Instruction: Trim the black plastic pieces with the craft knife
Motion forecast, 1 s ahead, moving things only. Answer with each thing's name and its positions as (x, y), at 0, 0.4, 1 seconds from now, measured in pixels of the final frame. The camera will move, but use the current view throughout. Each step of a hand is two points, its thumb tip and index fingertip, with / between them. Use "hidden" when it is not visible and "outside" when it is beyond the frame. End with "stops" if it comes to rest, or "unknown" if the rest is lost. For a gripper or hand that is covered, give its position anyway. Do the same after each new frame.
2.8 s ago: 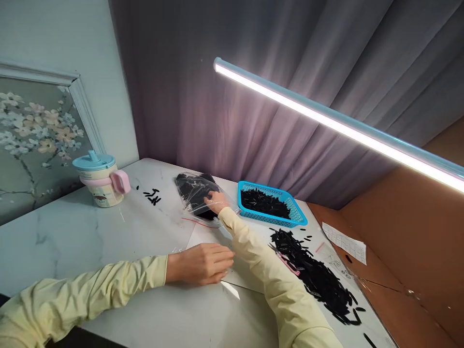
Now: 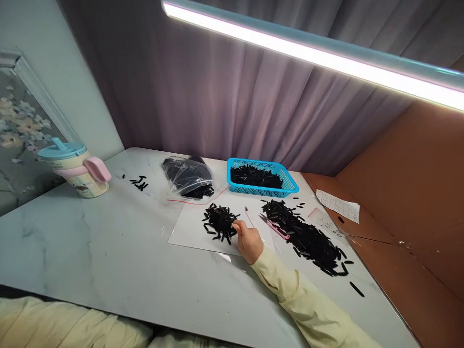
right hand: (235, 227)/(230, 227) (253, 232)/(239, 223) (252, 229)/(243, 221)

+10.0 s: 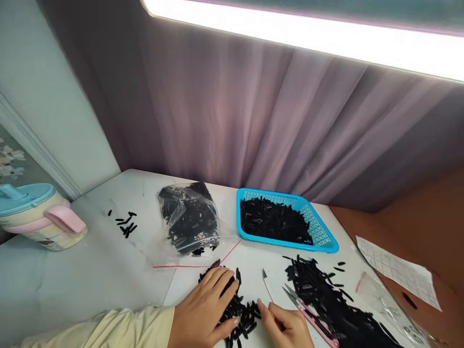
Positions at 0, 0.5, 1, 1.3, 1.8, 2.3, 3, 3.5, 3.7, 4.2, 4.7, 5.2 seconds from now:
handful of black plastic pieces: hidden (232, 282) (235, 275) (246, 280) (249, 293) (244, 298) (241, 270) (240, 277) (240, 277) (238, 270) stops
small black plastic piece: hidden hidden hidden hidden hidden (258, 289) (268, 271) (264, 267) stops
left hand: (233, 319)/(242, 286) (249, 277)/(236, 287) (248, 262)/(246, 271) (262, 269)/(261, 277) (273, 281)/(261, 294) (267, 311)/(260, 305) (264, 275)/(271, 273) (260, 274)/(263, 259) (259, 274)/(266, 262) (257, 264)/(259, 253) stops
right hand: (258, 301)/(280, 328) (259, 297)/(280, 327) (254, 319)/(249, 307) (274, 277)/(270, 274) (257, 291)/(261, 282) (264, 290)/(260, 294) (273, 270)/(273, 277) (266, 265)/(272, 275) (267, 261)/(270, 279) (267, 258)/(264, 267) (265, 261)/(262, 266) (270, 271)/(258, 264)

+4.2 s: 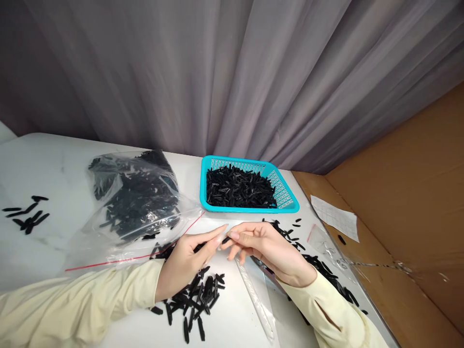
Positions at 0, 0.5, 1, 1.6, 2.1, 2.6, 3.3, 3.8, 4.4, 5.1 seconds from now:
handful of black plastic pieces: (199, 247) (200, 249) (199, 249) (198, 251) (198, 253) (199, 255) (202, 253) (207, 259) (201, 254) (200, 254)
small black plastic piece: (226, 240) (226, 244) (228, 241) (228, 241) (229, 239) (227, 239) (248, 206) hidden hidden hidden
left hand: (220, 237)/(225, 223) (222, 241)/(227, 227) (222, 240)/(224, 226) (221, 242)/(230, 243) (220, 243)/(231, 234) (220, 246)/(228, 231) (221, 245)/(226, 221) (219, 263)/(225, 222) (222, 246)/(226, 225) (221, 245)/(229, 230)
right hand: (231, 231)/(227, 241) (228, 234)/(226, 240) (232, 246)/(220, 239) (235, 222)/(236, 238) (232, 231)/(235, 258) (233, 232)/(234, 250) (255, 205)/(253, 208) (212, 260)/(206, 261) (231, 234)/(228, 239) (232, 240)/(229, 230)

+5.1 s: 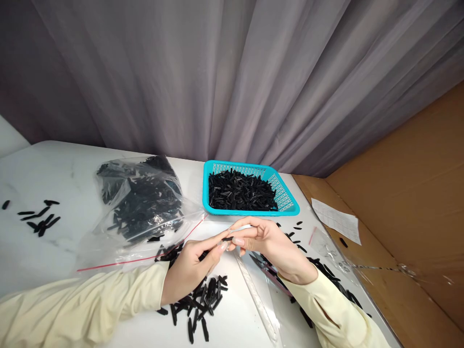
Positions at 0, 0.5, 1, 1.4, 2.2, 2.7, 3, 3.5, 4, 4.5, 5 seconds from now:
handful of black plastic pieces: (204, 255) (205, 257) hidden hidden (210, 265) stops
small black plastic piece: (228, 239) (223, 237) (209, 247) (216, 251) (237, 263) (238, 257) (239, 256) (241, 258) (241, 259) (240, 256) (252, 232)
left hand: (224, 246)/(232, 232) (224, 247)/(231, 262) (229, 278)/(247, 270) (228, 315)/(247, 307) (229, 261)/(237, 248) (231, 260)/(238, 254) (231, 261)/(236, 255) (231, 261)/(236, 257) (229, 259)/(236, 256) (227, 258)/(235, 253) (228, 258)/(233, 239)
right hand: (235, 240)/(232, 232) (229, 248)/(224, 252) (242, 237)/(236, 238) (214, 245)/(206, 243) (242, 270)/(233, 259) (242, 262)/(238, 262) (245, 256)/(243, 255) (247, 253)/(247, 259) (245, 253)/(239, 267) (245, 253)/(240, 264) (258, 230)/(254, 235)

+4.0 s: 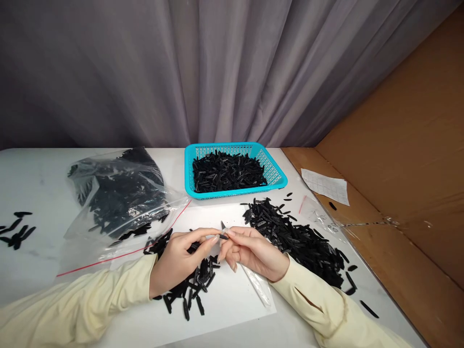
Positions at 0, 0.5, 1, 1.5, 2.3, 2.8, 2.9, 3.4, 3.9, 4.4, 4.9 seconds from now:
small black plastic piece: (224, 237) (223, 234) (230, 209) hidden hidden hidden hidden hidden hidden hidden hidden
left hand: (213, 239)/(222, 235) (212, 239)/(220, 232) (212, 238)/(217, 219) (208, 247)/(213, 211) (212, 245)/(221, 225) (213, 240)/(220, 220) (214, 240)/(221, 220) (214, 243)/(222, 238) (210, 242)/(222, 235) stops
right hand: (228, 230)/(223, 245) (228, 231)/(224, 242) (238, 206)/(235, 212) (197, 250)/(193, 248) (226, 235)/(223, 233) (227, 236)/(218, 227) (226, 240)/(217, 230) (228, 232)/(227, 239) (229, 236)/(224, 246) (229, 239)/(226, 244) (231, 239)/(228, 246)

